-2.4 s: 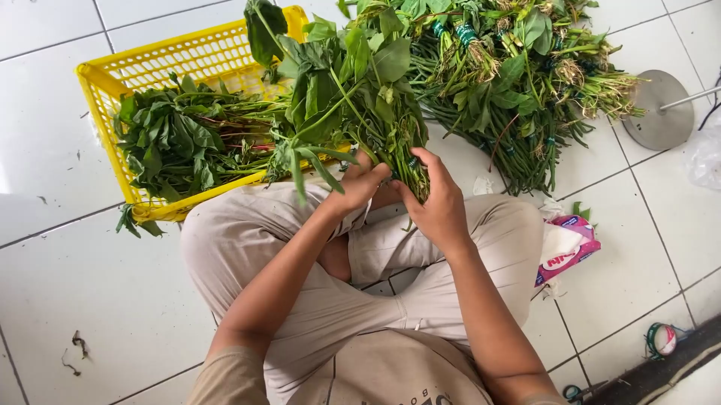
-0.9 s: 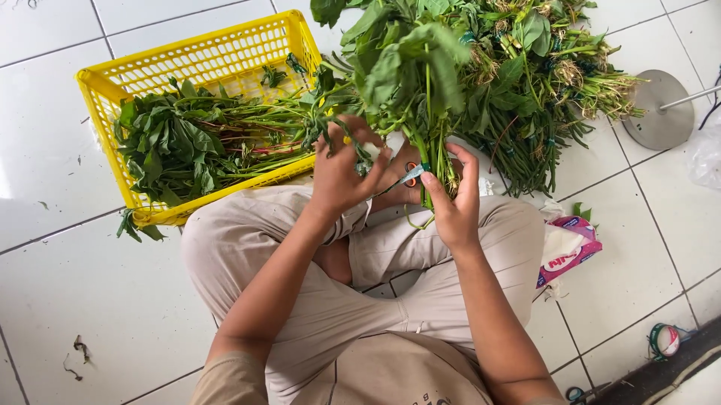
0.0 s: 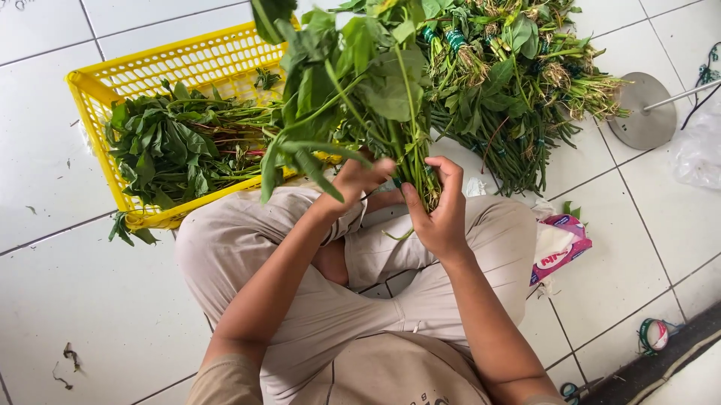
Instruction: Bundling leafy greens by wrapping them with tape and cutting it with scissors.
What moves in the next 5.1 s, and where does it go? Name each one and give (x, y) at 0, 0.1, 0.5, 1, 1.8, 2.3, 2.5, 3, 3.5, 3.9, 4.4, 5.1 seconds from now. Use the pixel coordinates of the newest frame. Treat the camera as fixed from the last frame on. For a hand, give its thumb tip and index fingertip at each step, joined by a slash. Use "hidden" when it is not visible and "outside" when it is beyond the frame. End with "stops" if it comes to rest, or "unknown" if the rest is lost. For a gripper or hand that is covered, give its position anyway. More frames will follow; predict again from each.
bunch of broad-leaf greens: (366, 96) (358, 101) (336, 115) (294, 123) (305, 110) (279, 107) (275, 109) (220, 108) (203, 113) (203, 113) (200, 105) (202, 106)
crumpled green tape: (400, 180) (397, 182) (400, 181) (387, 177) (395, 167) (349, 193) (348, 193) (361, 232) (428, 145) (389, 159) (356, 170) (359, 162)
left hand: (385, 171)/(390, 174) (394, 153)/(374, 158) (392, 168)/(391, 176) (390, 165)/(363, 142) (375, 169)/(378, 150) (359, 145)/(343, 123) (363, 133)/(341, 118) (301, 104)/(305, 94) (304, 108)/(304, 109) (292, 106)/(302, 112) (278, 102)/(283, 112) (273, 105)/(282, 118)
right hand: (403, 184)/(426, 158) (398, 183)/(426, 158) (381, 194)/(407, 173) (390, 175)/(391, 175) (410, 161)/(401, 164) (353, 198)/(347, 204) (352, 202)/(348, 210) (382, 222)/(376, 226) (467, 152)/(461, 145) (408, 141)/(406, 129) (336, 172)/(363, 153) (362, 141)/(364, 118)

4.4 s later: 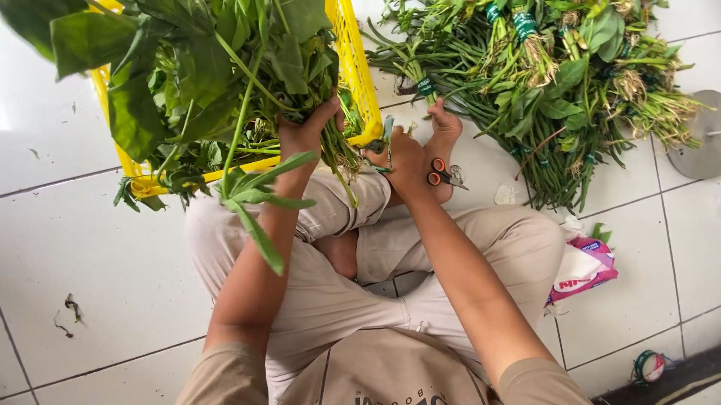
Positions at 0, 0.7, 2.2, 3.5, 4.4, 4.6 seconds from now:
bunch of broad-leaf greens: (237, 73) (238, 74) (260, 73) (163, 94) (187, 76) (187, 76)
crumpled green tape: (383, 146) (391, 142) (384, 159) (384, 159) (380, 186) (368, 143)
left hand: (334, 87)/(336, 98) (327, 89)/(335, 106) (364, 108)/(362, 110) (251, 65)/(240, 55) (362, 170)/(356, 161) (370, 189)/(366, 172)
right hand: (367, 153)/(399, 135) (408, 129)/(416, 104) (427, 144)/(420, 124) (285, 90)/(290, 64) (357, 123)/(416, 99) (364, 134)/(422, 106)

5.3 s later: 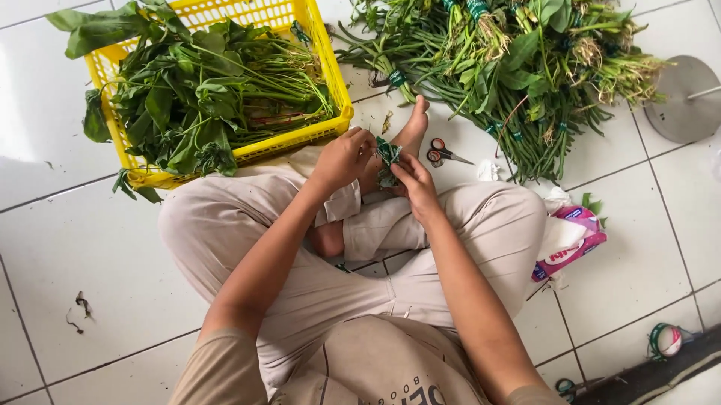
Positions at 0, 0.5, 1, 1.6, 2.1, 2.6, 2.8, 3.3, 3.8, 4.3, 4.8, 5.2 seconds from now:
crumpled green tape: (386, 160) (398, 155) (405, 145) (416, 145) (419, 148) (410, 138) (398, 132) (253, 197) (115, 312) stops
left hand: (370, 152)/(372, 148) (395, 176)/(403, 143) (393, 156)/(402, 142) (399, 159)/(391, 141) (408, 160)/(399, 132) (401, 145)/(392, 124) (374, 145)/(361, 96) (130, 337)/(63, 325) outside (258, 362)/(243, 352) (452, 188)/(449, 181) (415, 109)/(410, 109)
right hand: (390, 164)/(394, 155) (402, 159)/(401, 165) (422, 138)/(407, 148) (437, 139)/(425, 147) (431, 138)/(432, 134) (407, 140)/(410, 115) (383, 149)/(401, 113) (163, 309)/(150, 277) outside (343, 267)/(330, 248) (487, 139)/(484, 126) (456, 115)/(452, 111)

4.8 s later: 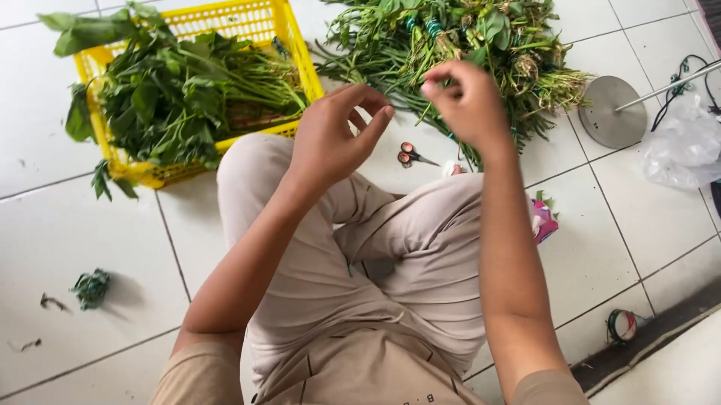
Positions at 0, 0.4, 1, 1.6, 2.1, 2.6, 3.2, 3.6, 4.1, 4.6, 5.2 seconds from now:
taped bundle of thin-stemmed greens: (434, 27) (434, 27) (434, 27) (430, 34) (385, 88) (382, 76) (359, 75) (355, 70) (338, 75) (349, 87) (343, 69)
black and orange scissors: (412, 156) (412, 156) (412, 156) (412, 156) (412, 156) (415, 164) (413, 130) (410, 101) (409, 74) (392, 83) (390, 107)
left hand: (385, 115)/(384, 110) (377, 86)/(373, 88) (386, 92)/(380, 85) (388, 49)/(391, 69) (393, 71)/(377, 74) (398, 55)/(394, 60) (373, 79)/(375, 73) (371, 46)/(370, 50) (344, 69)/(349, 55) (364, 69)/(373, 85) (354, 33)/(365, 34)
right hand: (428, 89)/(426, 79) (415, 90)/(412, 88) (433, 33)/(458, 10) (436, 39)/(437, 31) (376, 110)/(375, 98) (409, 140)/(410, 125) (407, 155)/(410, 146) (425, 86)/(421, 85) (423, 60)/(412, 72) (398, 82)/(402, 64) (390, 80)/(392, 83)

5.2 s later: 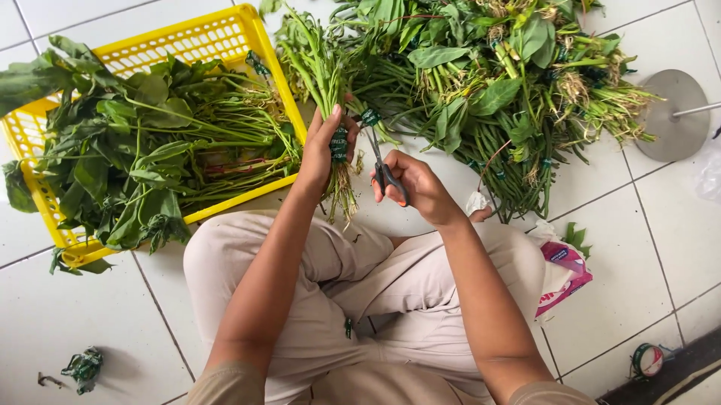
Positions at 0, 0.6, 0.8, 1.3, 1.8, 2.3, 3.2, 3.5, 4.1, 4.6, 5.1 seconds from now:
taped bundle of thin-stemmed greens: (329, 104) (324, 101) (324, 102) (330, 99) (332, 87) (324, 90) (341, 89) (338, 87) (333, 87) (352, 91) (344, 93)
black and orange scissors: (384, 172) (368, 185) (367, 183) (370, 181) (372, 176) (380, 172) (369, 178) (364, 177) (359, 178) (368, 158) (369, 179)
left hand: (333, 106)/(348, 96) (303, 99)/(340, 85) (308, 101)/(339, 82) (328, 116)/(335, 78) (339, 111)/(334, 73) (317, 102)/(332, 69) (339, 108)/(337, 74) (334, 105)/(334, 72) (320, 102)/(326, 67) (336, 109)/(352, 82) (327, 105)/(342, 75)
right hand: (379, 186)/(383, 178) (370, 193)/(372, 198) (369, 191)/(370, 197) (370, 189)/(370, 192) (368, 190)/(372, 189) (383, 185)/(380, 187) (372, 186)/(365, 190) (361, 192)/(365, 188) (348, 191)/(357, 178) (371, 175)/(377, 157) (368, 191)/(370, 191)

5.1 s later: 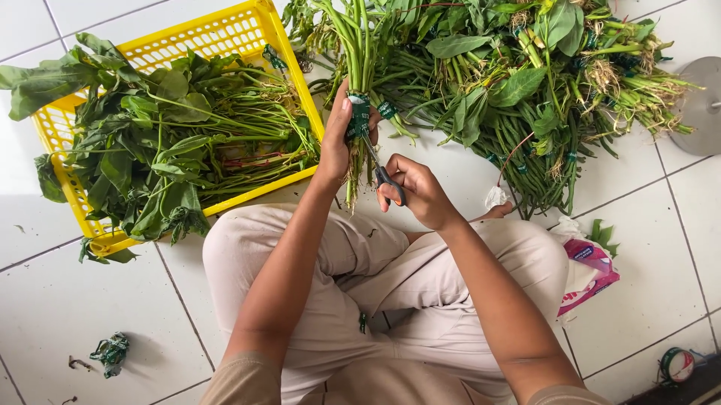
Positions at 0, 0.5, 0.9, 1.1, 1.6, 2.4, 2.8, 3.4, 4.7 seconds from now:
taped bundle of thin-stemmed greens: (359, 88) (361, 89) (362, 89) (365, 89) (364, 87) (365, 89) (364, 89) (366, 90) (376, 93)
left hand: (342, 100)/(357, 70) (346, 103)/(359, 71) (345, 102)/(359, 70) (346, 103)/(362, 70) (352, 100)/(361, 68) (357, 110)/(355, 75) (353, 108)/(357, 74) (359, 114)/(357, 77) (363, 117)/(366, 75)
right hand: (381, 188)/(383, 187) (381, 187)/(385, 185) (374, 186)/(378, 179) (369, 186)/(377, 177) (374, 186)/(382, 174) (382, 182)/(389, 172) (377, 186)/(387, 172) (387, 180)/(389, 172) (379, 172)/(387, 167)

